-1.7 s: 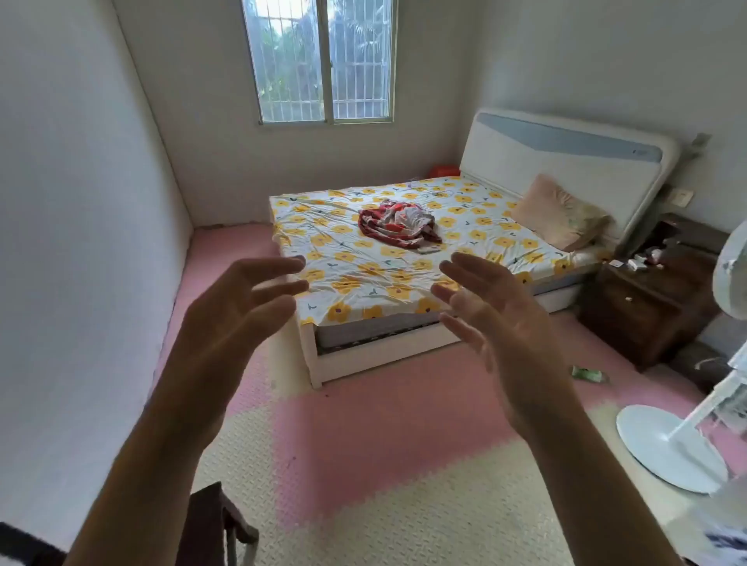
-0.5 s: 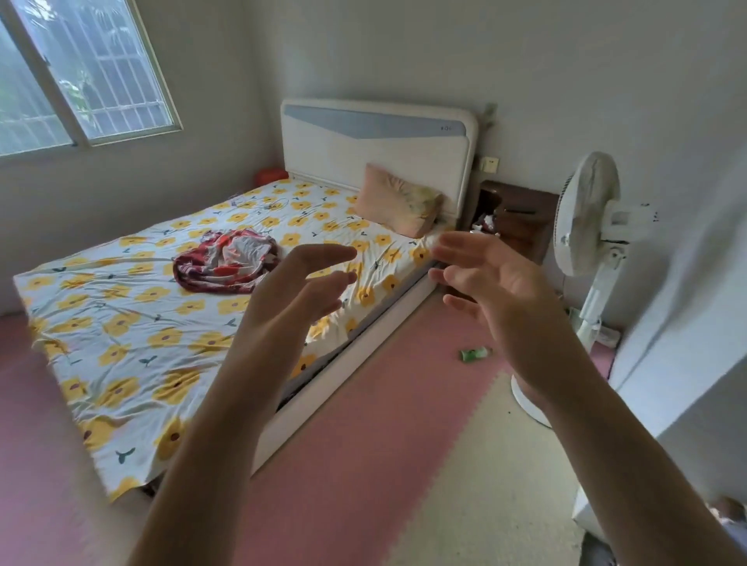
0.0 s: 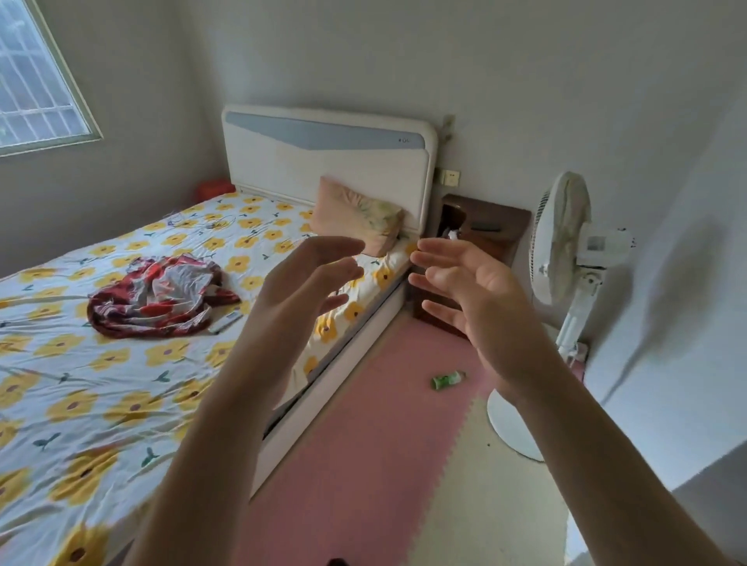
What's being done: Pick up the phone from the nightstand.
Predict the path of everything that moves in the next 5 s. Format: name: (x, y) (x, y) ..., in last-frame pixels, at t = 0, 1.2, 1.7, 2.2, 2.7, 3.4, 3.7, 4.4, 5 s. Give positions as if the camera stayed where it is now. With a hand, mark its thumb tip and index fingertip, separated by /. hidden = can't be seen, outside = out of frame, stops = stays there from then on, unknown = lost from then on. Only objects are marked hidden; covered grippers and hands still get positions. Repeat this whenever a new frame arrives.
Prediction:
left hand: (355, 266)/(369, 248) (392, 130)/(400, 130) (432, 127)/(439, 129) (435, 120)/(441, 124) (450, 128)/(455, 130) (491, 181)/(491, 182) (490, 211)/(488, 208) (488, 228)/(491, 218) (495, 211)/(491, 212)
right hand: (431, 270)/(417, 244) (434, 138)/(430, 132) (476, 135)/(471, 129) (472, 126)/(469, 123) (478, 131)/(477, 129) (511, 139)/(510, 135) (520, 151)/(520, 146) (519, 164)/(518, 160) (520, 157)/(521, 153)

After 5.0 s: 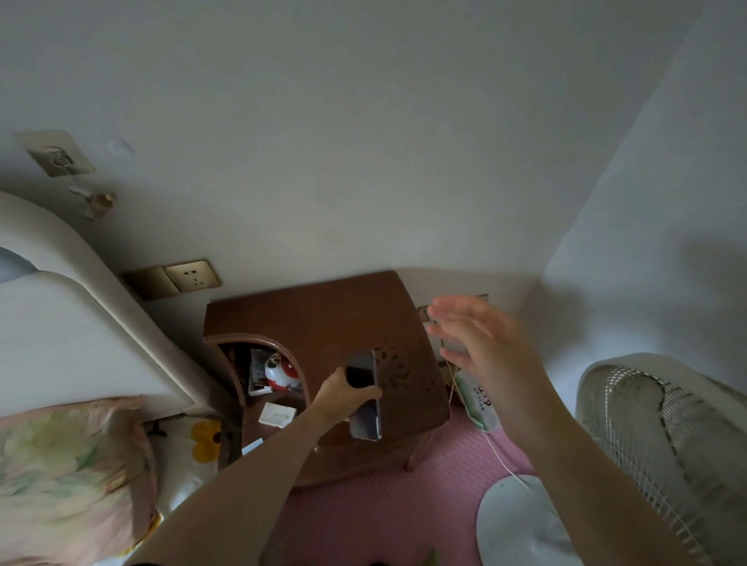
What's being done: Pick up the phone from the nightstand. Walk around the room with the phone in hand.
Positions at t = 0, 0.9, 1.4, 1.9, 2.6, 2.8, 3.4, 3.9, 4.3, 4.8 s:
smartphone with black screen: (364, 396) (282, 371) (294, 354) (223, 428) outside hidden hidden hidden hidden hidden
left hand: (380, 390)/(363, 378) (281, 333)/(331, 344) (291, 377)/(283, 318) (225, 461)/(215, 376) outside unknown
right hand: (438, 319)/(429, 301) (320, 281)/(300, 271) (283, 293)/(266, 278) (224, 390)/(205, 359) unknown

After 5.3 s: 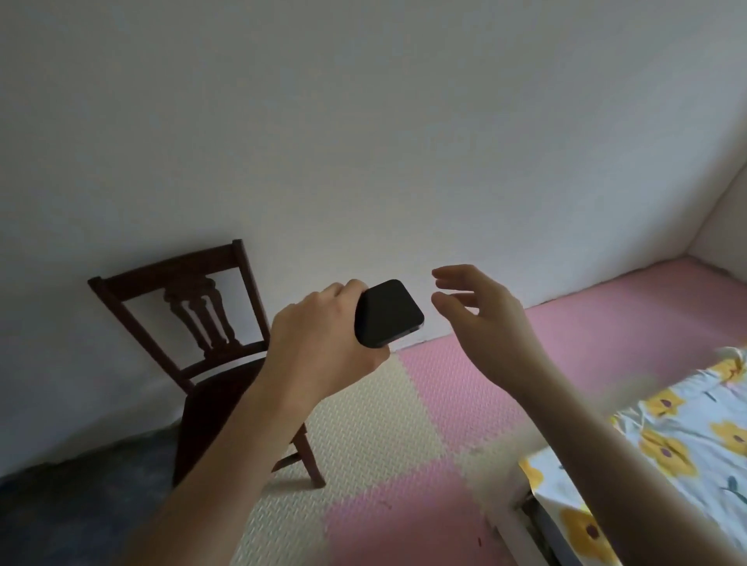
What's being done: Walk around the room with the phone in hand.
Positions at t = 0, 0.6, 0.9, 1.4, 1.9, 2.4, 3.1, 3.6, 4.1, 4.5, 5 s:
smartphone with black screen: (385, 314) (387, 216) (392, 171) (483, 149) (581, 124) (627, 109) (706, 104) outside outside outside outside
left hand: (387, 338)/(367, 293) (384, 229)/(375, 208) (388, 180)/(383, 164) (477, 157)/(478, 143) (572, 132)/(576, 119) (619, 115)/(625, 104) (696, 110)/(704, 101) outside outside outside outside
right hand: (439, 291)/(433, 270) (424, 201)/(420, 191) (419, 156)/(417, 148) (509, 140)/(511, 134) (611, 111)/(612, 108) (652, 98)/(654, 95) (735, 92)/(739, 90) outside outside outside outside

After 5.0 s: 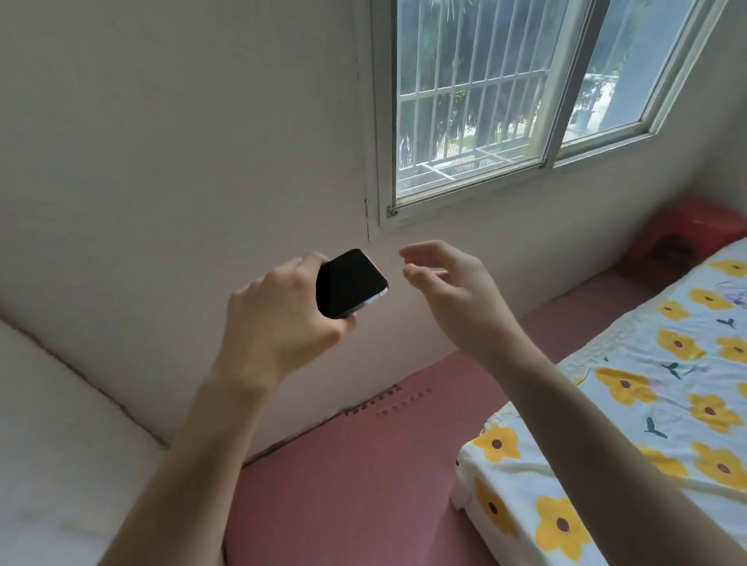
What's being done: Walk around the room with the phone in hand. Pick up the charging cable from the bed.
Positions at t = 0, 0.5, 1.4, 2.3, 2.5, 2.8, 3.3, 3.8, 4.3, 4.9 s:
smartphone with black screen: (349, 284) (414, 187) (527, 149) (683, 96) (709, 90) outside outside outside outside outside
left hand: (349, 310)/(334, 273) (413, 204)/(404, 180) (515, 158)/(514, 148) (672, 107)/(670, 98) (697, 100)/(697, 91) (743, 89)/(744, 79) outside outside outside outside
right hand: (411, 264)/(398, 250) (458, 189)/(452, 184) (564, 148)/(563, 146) (718, 111)/(717, 108) (743, 97)/(741, 95) outside outside outside outside (733, 287)/outside

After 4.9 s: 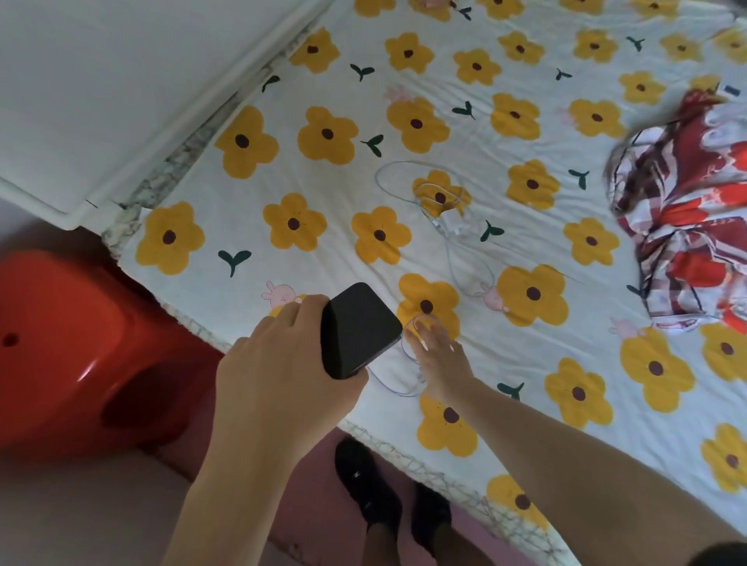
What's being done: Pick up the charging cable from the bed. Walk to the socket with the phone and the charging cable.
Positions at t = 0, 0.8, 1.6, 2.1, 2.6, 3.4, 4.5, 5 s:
smartphone with black screen: (358, 330) (447, 244) hidden hidden hidden hidden hidden hidden
purple charging cable: (399, 376) (490, 336) outside hidden hidden hidden hidden hidden
left hand: (347, 366)/(328, 330) (450, 288)/(423, 241) unknown
right hand: (431, 388)/(414, 337) (472, 366)/(473, 367) unknown

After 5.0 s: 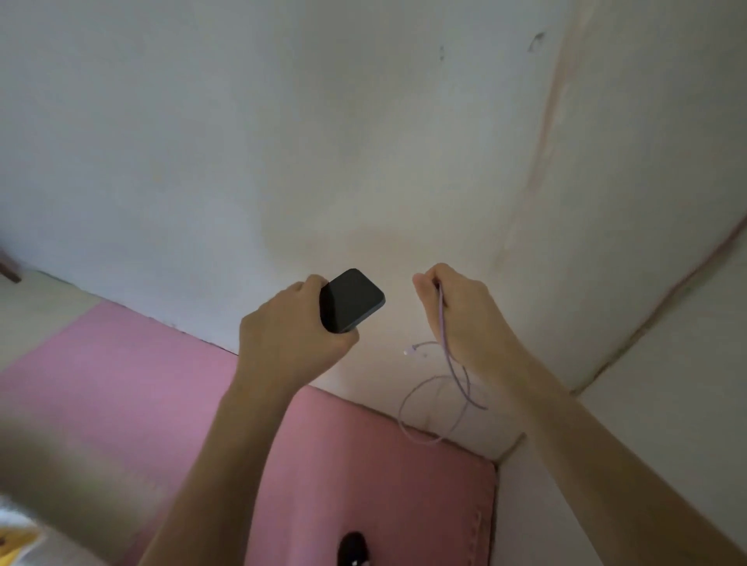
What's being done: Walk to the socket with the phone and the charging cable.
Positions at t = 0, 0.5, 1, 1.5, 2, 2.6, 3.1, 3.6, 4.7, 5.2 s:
smartphone with black screen: (350, 301) (252, 194) (110, 178) outside outside outside outside outside outside outside
purple charging cable: (448, 371) (317, 235) (196, 196) (100, 183) outside outside outside outside outside outside
left hand: (347, 324)/(330, 297) (253, 209)/(239, 195) (115, 190)/(95, 182) (12, 165)/outside outside outside outside outside outside outside
right hand: (418, 272)/(429, 301) (278, 203)/(286, 196) (149, 160)/(149, 159) (27, 151)/(33, 159) outside outside outside outside outside outside

